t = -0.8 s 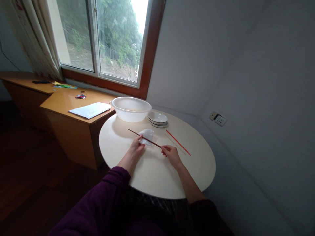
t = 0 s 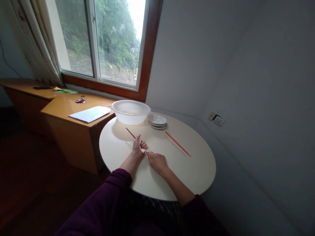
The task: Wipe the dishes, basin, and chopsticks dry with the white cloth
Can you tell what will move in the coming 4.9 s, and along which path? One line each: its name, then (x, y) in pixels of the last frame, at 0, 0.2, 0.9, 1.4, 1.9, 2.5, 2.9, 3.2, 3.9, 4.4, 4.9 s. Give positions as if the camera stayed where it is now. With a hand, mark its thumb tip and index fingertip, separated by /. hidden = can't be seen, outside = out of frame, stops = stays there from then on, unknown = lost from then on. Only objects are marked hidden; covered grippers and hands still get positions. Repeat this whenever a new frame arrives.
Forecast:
white cloth: (143, 149) (140, 146) (140, 145) (139, 145) (138, 144) (136, 144) (139, 145) (140, 147) (140, 146) (149, 135) (151, 137)
dark brown chopstick: (141, 145) (148, 154) (156, 162) (160, 162) (160, 157) (156, 152) (162, 145) (167, 144) (191, 139) (183, 139) (180, 140)
left hand: (140, 134)/(138, 143) (136, 133)/(135, 142) (137, 135)/(135, 141) (138, 135)/(136, 140) (138, 135)/(136, 141) (138, 135)/(135, 141) (141, 135)/(138, 142) (142, 135)/(139, 142) (140, 136)/(140, 140) (148, 134)/(150, 130) (151, 135)/(151, 132)
right hand: (148, 154)/(150, 157) (155, 163)/(158, 167) (166, 175)/(171, 181) (166, 169)/(174, 178) (169, 158)/(174, 169) (165, 152)/(159, 149) (158, 145)/(155, 146) (158, 142)/(155, 145) (193, 143)/(188, 139) (185, 142)/(182, 140) (182, 143)/(179, 142)

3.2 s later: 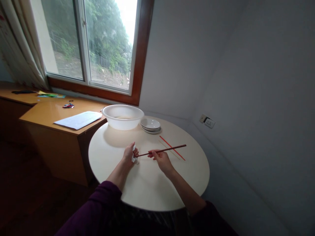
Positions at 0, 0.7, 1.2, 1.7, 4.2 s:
white cloth: (134, 155) (134, 153) (143, 141) stops
dark brown chopstick: (161, 151) (186, 141) (178, 138) (174, 136) (169, 127)
left hand: (136, 141)/(132, 149) (134, 143)/(133, 147) (142, 139)/(143, 136) stops
right hand: (152, 149)/(150, 152) (187, 147)/(182, 142) (180, 146)/(176, 144) (177, 147)/(174, 146) unknown

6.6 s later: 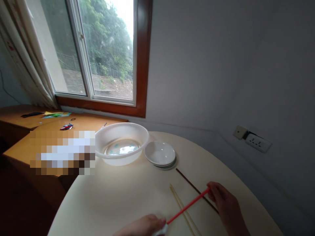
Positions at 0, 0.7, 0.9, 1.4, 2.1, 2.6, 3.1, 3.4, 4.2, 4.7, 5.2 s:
white cloth: (161, 230) (153, 214) (156, 207) (152, 212) (144, 214) (135, 205) (133, 207) (138, 201) (137, 201) (139, 199) (141, 201)
red chopstick: (186, 208) (227, 200) (207, 216) (165, 218) (160, 223) (162, 221) (168, 229) (198, 191) (199, 197) (201, 203) (201, 203)
left hand: (160, 215)/(160, 229) (154, 193)/(157, 207) (150, 187)/(159, 190) (143, 182)/(147, 196) (140, 184)/(137, 201) (134, 179)/(129, 193) (140, 182)/(134, 194) (139, 182)/(139, 188) (139, 183)/(140, 187) (139, 182)/(142, 185) (143, 187)/(145, 181)
right hand: (209, 182)/(208, 184) (211, 201)/(206, 207) (200, 225)/(194, 234) (169, 220)/(170, 233) (161, 226)/outside (166, 222)/outside (168, 227)/outside (199, 196)/(195, 198) (199, 196)/(199, 197) (189, 199)/(190, 203) (187, 207)/(189, 212)

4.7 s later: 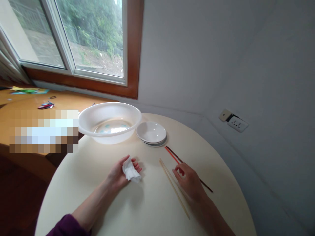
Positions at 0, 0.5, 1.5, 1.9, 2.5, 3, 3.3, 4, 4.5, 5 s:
white cloth: (131, 170) (133, 172) (137, 169) (137, 171) (142, 173) (150, 192) (148, 196) (149, 201) stops
light wooden chopstick: (175, 182) (175, 182) (178, 183) (180, 184) (175, 186) (156, 189) (149, 192) (159, 185) (163, 183) (158, 189)
left hand: (131, 157)/(134, 160) (135, 161)/(136, 157) (136, 170)/(137, 156) (139, 165)/(137, 158) (140, 164)/(142, 161) (154, 176)/(155, 176) (158, 179)/(157, 183) (161, 184)/(154, 197) (158, 185)/(151, 194) unknown
right hand: (175, 169)/(176, 171) (173, 175)/(174, 178) (178, 180)/(177, 183) (179, 178)/(178, 182) (172, 176)/(177, 182) (153, 180)/(154, 185) (157, 173)/(158, 169) (172, 165)/(170, 172) (179, 163)/(176, 169) (170, 170)/(168, 177)

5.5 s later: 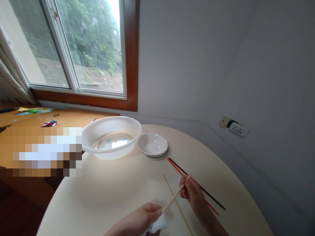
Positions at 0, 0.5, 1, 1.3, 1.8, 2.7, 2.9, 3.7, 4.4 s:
white cloth: (157, 225) (155, 217) (150, 193) (145, 205) (133, 196) (132, 180) (132, 180) (135, 181) (149, 202)
light wooden chopstick: (166, 206) (171, 190) (160, 193) (149, 205) (153, 206) (191, 187) (191, 188) (188, 187) (188, 187)
light wooden chopstick: (178, 205) (178, 205) (178, 205) (178, 205) (178, 205) (178, 205) (178, 205) (176, 205) (156, 207)
left hand: (167, 208)/(160, 220) (163, 199)/(162, 209) (145, 199)/(150, 185) (144, 183)/(138, 193) (133, 172)/(122, 185) (128, 180)/(129, 169) unknown
right hand: (184, 178)/(183, 187) (173, 185)/(170, 192) (164, 198)/(160, 206) (157, 204)/(155, 215) (159, 211)/(159, 221) (191, 183)/(191, 190) (192, 187)/(192, 192) (182, 207)/(179, 210) (157, 212)/(158, 218)

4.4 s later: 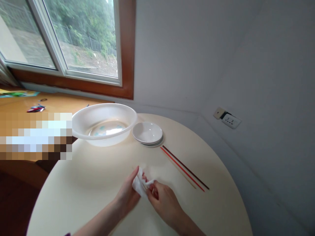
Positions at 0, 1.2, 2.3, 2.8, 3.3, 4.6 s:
white cloth: (141, 184) (144, 210) (141, 200) (141, 188) (142, 177) (125, 178)
light wooden chopstick: (147, 188) (150, 190) (159, 184) (160, 172) (139, 183) (140, 187)
left hand: (142, 165)/(143, 174) (156, 183)/(151, 202) (150, 176)/(151, 182) (140, 183)/(144, 172) (143, 186)/(147, 174) (127, 162)/(123, 170)
right hand: (149, 192)/(149, 197) (172, 166)/(170, 169) (154, 190)/(150, 191) (165, 182)/(163, 196) (149, 191)/(143, 196) (149, 189)/(148, 197)

